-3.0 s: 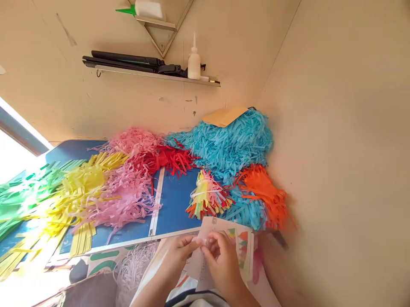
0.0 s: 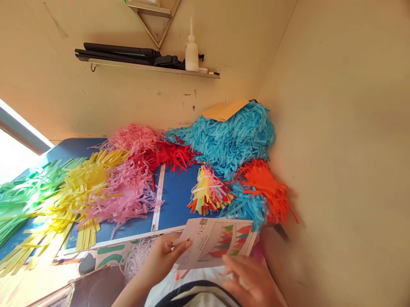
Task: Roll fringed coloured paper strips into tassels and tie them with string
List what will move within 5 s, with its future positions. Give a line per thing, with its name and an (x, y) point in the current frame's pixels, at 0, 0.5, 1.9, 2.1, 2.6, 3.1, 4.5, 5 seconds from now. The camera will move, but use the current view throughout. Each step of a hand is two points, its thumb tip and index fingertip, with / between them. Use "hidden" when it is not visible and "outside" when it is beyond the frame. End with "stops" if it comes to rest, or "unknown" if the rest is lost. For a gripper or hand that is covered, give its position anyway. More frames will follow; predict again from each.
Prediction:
white printed packaging cards: (215, 242) (199, 264) (187, 277) (180, 294) (175, 293) (162, 296) (210, 288) (191, 289)
left hand: (193, 242)/(193, 249) (165, 265)/(173, 272) (145, 289)/(135, 297) (149, 288)/(141, 292) (134, 306)/outside outside outside (196, 280)/outside
right hand: (229, 280)/(224, 257) outside/(188, 265) unknown

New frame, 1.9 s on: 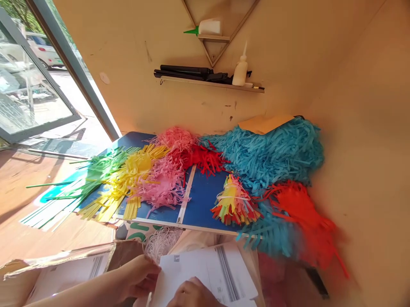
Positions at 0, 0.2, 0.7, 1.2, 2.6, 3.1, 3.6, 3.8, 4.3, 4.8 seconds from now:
white printed packaging cards: (202, 278) (194, 291) (192, 287) (181, 284) (235, 293) (214, 286) (209, 280) (213, 278) (219, 277) (218, 272)
left hand: (165, 271)/(157, 273) (169, 271)/(163, 272) (158, 281)/(156, 282) (153, 279)/(154, 281) outside (232, 274)/outside unknown

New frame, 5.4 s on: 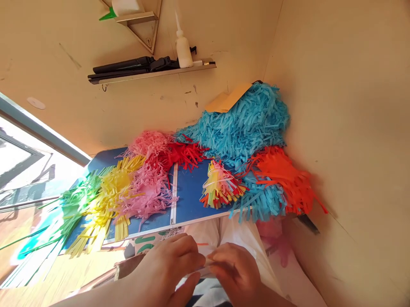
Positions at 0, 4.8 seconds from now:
white printed packaging cards: (204, 271) (180, 222)
right hand: (216, 266)/(212, 262) (218, 270)/(217, 242)

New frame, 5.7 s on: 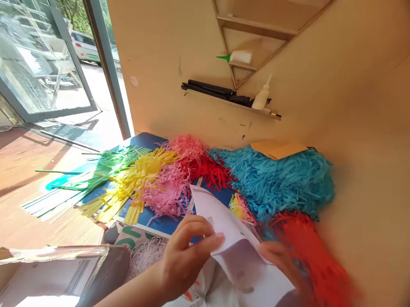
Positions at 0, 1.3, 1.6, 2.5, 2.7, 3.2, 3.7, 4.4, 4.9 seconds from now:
white printed packaging cards: (237, 247) (210, 223) (208, 224) (210, 226) (215, 225) (219, 220) (226, 226) (226, 235) (232, 235)
left hand: (209, 247)/(222, 238) (199, 264)/(197, 270) (197, 271)/(196, 277) (200, 285)/(198, 260) (206, 284)/(195, 249) (210, 273)/(213, 276) (209, 275)/(209, 284) stops
right hand: (267, 265)/(260, 253) (221, 264)/(233, 261) (221, 263)/(228, 266) (220, 266)/(233, 269) (221, 263)/(236, 264) (222, 266)/(238, 266) (213, 271)/(218, 280) (211, 271)/(215, 285) (210, 272)/(212, 282)

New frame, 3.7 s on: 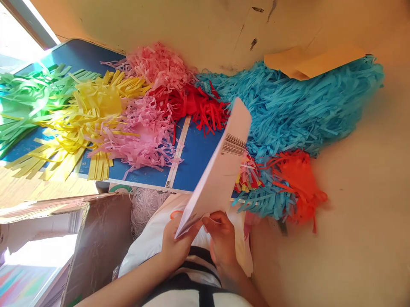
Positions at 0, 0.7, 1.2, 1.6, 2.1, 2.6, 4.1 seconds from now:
white printed packaging cards: (218, 175) (218, 184) (225, 183) (194, 163) (197, 162) stops
left hand: (199, 223)/(200, 229) (197, 223)/(197, 229) (197, 226)/(197, 229) (186, 209)/(192, 209) (186, 211)/(191, 219) unknown
right hand: (204, 217)/(209, 223) (202, 220)/(207, 229) (200, 220)/(204, 227) (202, 217)/(205, 225) (202, 217)/(205, 225) (207, 220)/(214, 215) (213, 216)/(237, 197)

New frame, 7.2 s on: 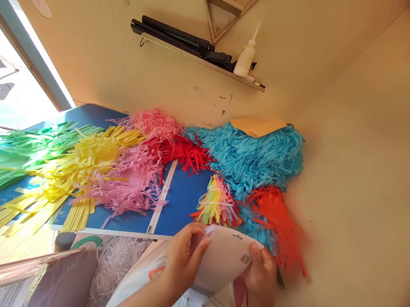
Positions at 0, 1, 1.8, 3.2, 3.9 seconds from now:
white printed packaging cards: (224, 256) (214, 264) (229, 273) hidden hidden
tan-orange paper sheet: (258, 127) (258, 127) (258, 127) (258, 127) (278, 127)
left hand: (204, 237)/(204, 239) (195, 229)/(202, 231) (205, 240)/(203, 234) unknown
right hand: (251, 246)/(243, 245) (246, 248)/(233, 249) (258, 249)/(240, 253) (260, 183)/(248, 186) (299, 138)/(292, 143)

